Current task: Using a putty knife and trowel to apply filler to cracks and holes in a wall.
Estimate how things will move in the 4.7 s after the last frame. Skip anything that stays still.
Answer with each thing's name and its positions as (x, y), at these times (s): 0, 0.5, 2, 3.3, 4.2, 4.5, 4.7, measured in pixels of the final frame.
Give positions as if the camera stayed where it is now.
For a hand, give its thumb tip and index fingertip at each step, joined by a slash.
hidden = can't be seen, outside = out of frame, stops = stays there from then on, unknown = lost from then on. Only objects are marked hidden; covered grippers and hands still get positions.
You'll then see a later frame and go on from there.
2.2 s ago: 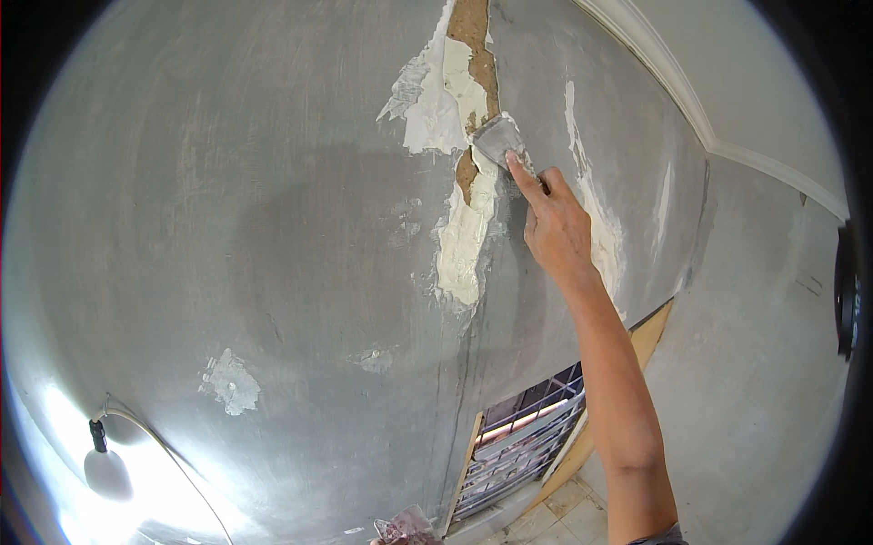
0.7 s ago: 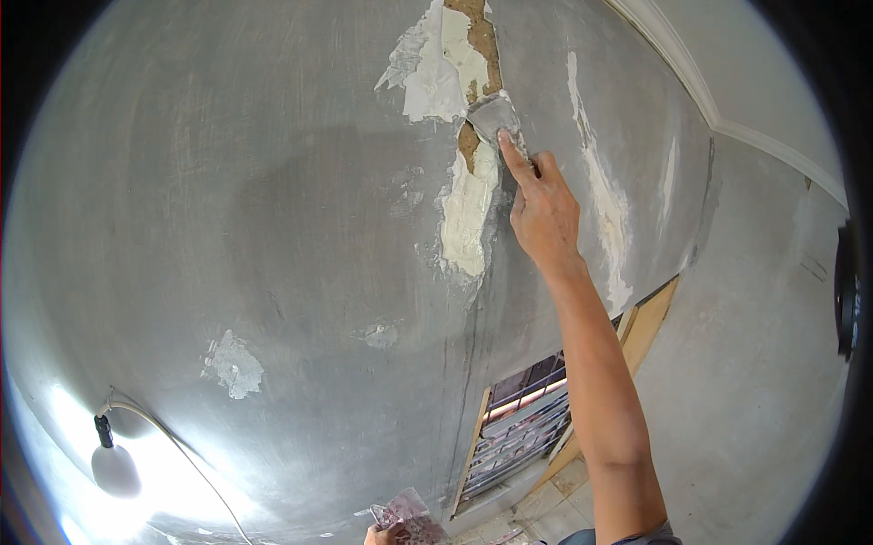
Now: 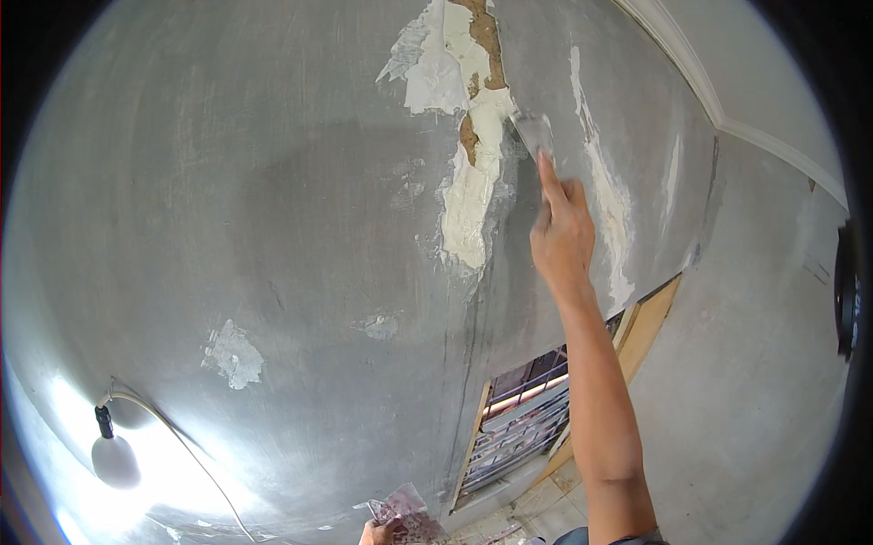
metal putty knife: (537, 144) (525, 177) (495, 439) (474, 505) (483, 508) (474, 501) (469, 498)
red flat plastic trowel: (405, 516) (405, 516) (439, 470) (443, 498) (425, 468) (431, 483) (437, 494)
left hand: (396, 518)/(401, 519) (399, 518)/(403, 520) (417, 472)/(430, 468) (430, 497)/(434, 497) (416, 479)/(423, 482) (425, 499)/(428, 494) (423, 508)/(428, 489)
right hand: (546, 210)/(539, 157) (537, 236)/(532, 187) (529, 449)/(515, 425) (490, 501)/(498, 506) (499, 528)/(499, 503) (491, 518)/(491, 493) (490, 515)/(489, 492)

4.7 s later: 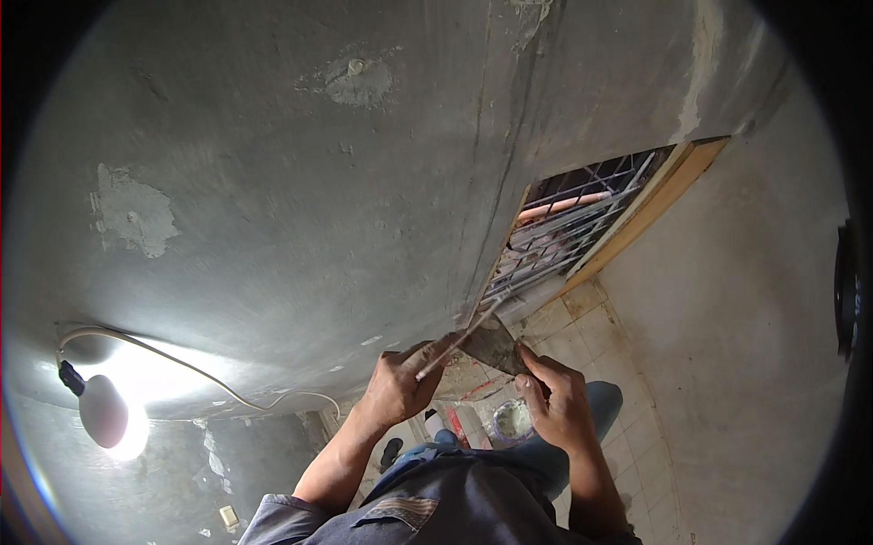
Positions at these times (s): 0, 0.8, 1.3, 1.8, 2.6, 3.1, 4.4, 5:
metal putty knife: (498, 350) (647, 58) hidden outside outside hidden (557, 284) (530, 425)
red flat plastic trowel: (457, 343) (419, 329) (413, 332) (401, 327) (404, 334) (411, 340) (438, 367) (469, 406)
left hand: (440, 362)/(446, 336) (407, 350)/(405, 335) (404, 352)/(400, 345) (394, 350)/(389, 346) (397, 354)/(390, 352) (402, 359)/(396, 357) (428, 379)/(422, 380) (468, 410)/(463, 411)
right hand: (524, 377)/(524, 344) (638, 163)/(665, 95) unknown

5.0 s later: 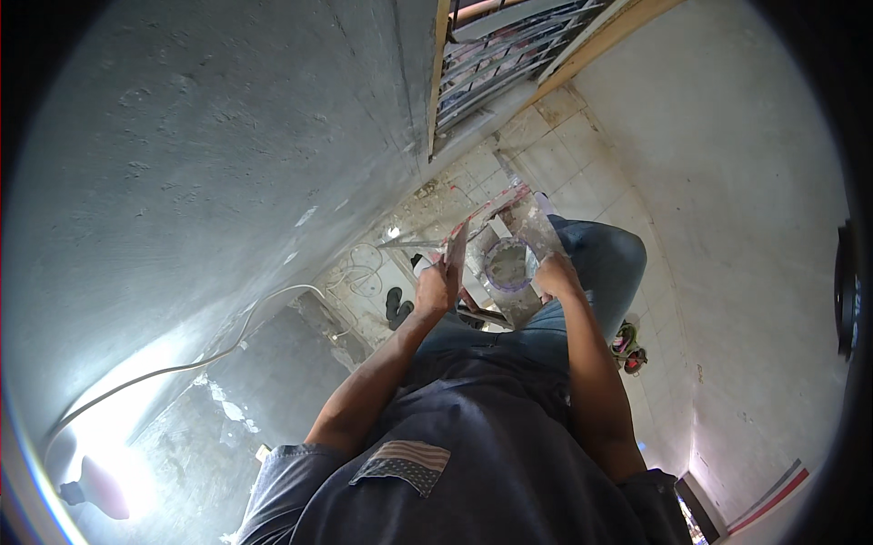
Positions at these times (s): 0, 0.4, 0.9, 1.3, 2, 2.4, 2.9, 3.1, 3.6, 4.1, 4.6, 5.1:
metal putty knife: (533, 270) (524, 268) (522, 266) (530, 253) (512, 260) (516, 272) (515, 268) (522, 272) (527, 259) (509, 193) (529, 179) (517, 219)
red flat plastic trowel: (454, 258) (481, 266) (483, 263) (489, 251) (489, 250) (490, 247) (490, 247) (490, 247) (457, 251) (463, 195) (440, 179) (423, 131)
left hand: (455, 263)/(450, 264) (486, 268)/(482, 257) (488, 266)/(484, 262) (491, 266)/(485, 259) (485, 264)/(485, 261) (489, 267)/(485, 261) (486, 266)/(483, 262) (487, 266)/(484, 262) (452, 261)/(443, 261) (443, 202)/(449, 199) (419, 188)/(427, 170) (409, 155)/(419, 151)
right hand: (540, 271)/(540, 277) (530, 271)/(534, 270) (530, 272)/(530, 272) (535, 266)/(538, 265) (522, 260)/(523, 262) (526, 281)/(525, 280) (540, 278)/(533, 275) (548, 269)/(537, 270) (550, 262)/(539, 254) (559, 210)/(539, 194) (580, 201)/(560, 181) (552, 264)/(545, 222)

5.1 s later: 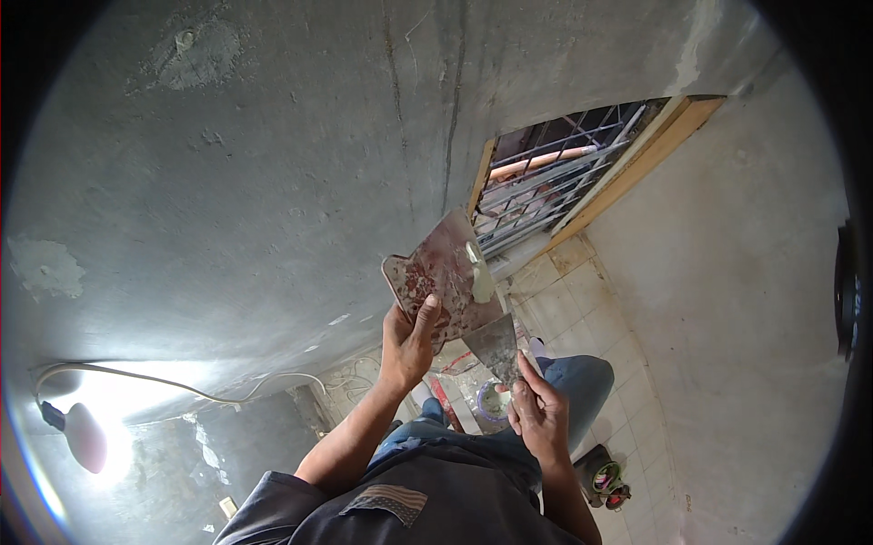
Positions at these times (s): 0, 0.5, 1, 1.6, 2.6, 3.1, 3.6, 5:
metal putty knife: (499, 352) (492, 336) (518, 258) hidden hidden hidden hidden outside
red flat plastic trowel: (445, 282) (452, 311) (399, 315) (384, 306) (364, 314) (357, 316) (370, 320) (373, 316)
left hand: (433, 297)/(440, 295) (442, 345)/(444, 336) (402, 328)/(411, 303) (372, 326)/(374, 311) (352, 335)/(356, 329) (348, 336)/(353, 332) (359, 336)/(362, 332) (359, 335)/(362, 331)
right hand: (520, 386)/(520, 356) (518, 369)/(513, 339) (547, 309)/(543, 263) unknown

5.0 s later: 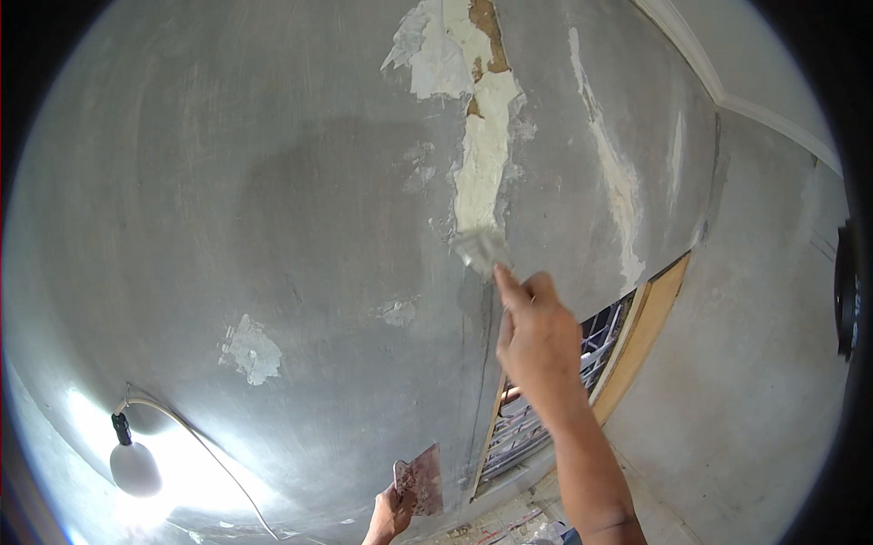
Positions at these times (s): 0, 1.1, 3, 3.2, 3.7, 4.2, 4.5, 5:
metal putty knife: (488, 258) (534, 157) (497, 484) (491, 482) (502, 467) (562, 272) (527, 147) (545, 195)
red flat plastic trowel: (420, 481) (434, 479) (451, 450) (454, 463) (442, 473) (432, 475) (429, 477) (419, 480)
left hand: (409, 492)/(409, 492) (425, 486)/(428, 487) (441, 468)/(444, 462) (439, 483)/(444, 470) (418, 489)/(441, 465) (417, 489)/(416, 479) (418, 489)/(416, 483) (409, 490)/(407, 485)
right hand: (510, 303)/(501, 265) (558, 200)/(549, 177) (523, 497)/(504, 498) (522, 494)/(503, 493) (539, 477)/(522, 471) (569, 312)/(561, 287) (537, 199)/(539, 160) (552, 236)/(550, 200)

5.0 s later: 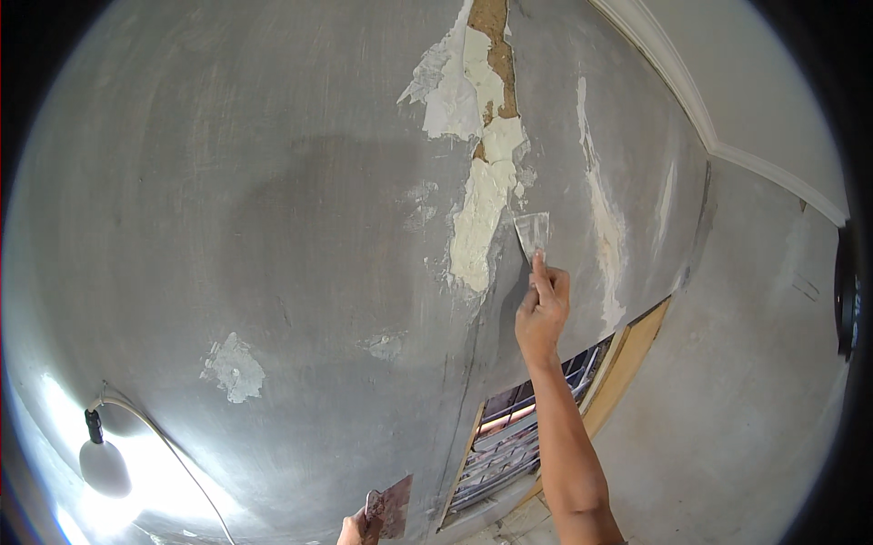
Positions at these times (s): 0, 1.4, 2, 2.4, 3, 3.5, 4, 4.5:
metal putty knife: (535, 243) (535, 204) (521, 242) (480, 395) (509, 536) outside outside outside
red flat plastic trowel: (391, 508) (400, 511) (400, 508) (397, 509) outside outside outside outside
left hand: (381, 518)/(379, 513) (387, 522)/(387, 518) (389, 519)/(385, 516) (389, 519)/(389, 521) outside outside outside outside
right hand: (538, 282)/(539, 248) (543, 259)/(540, 228) (531, 295)/(528, 266) (493, 425)/(488, 408) (521, 543)/(515, 541) outside outside outside

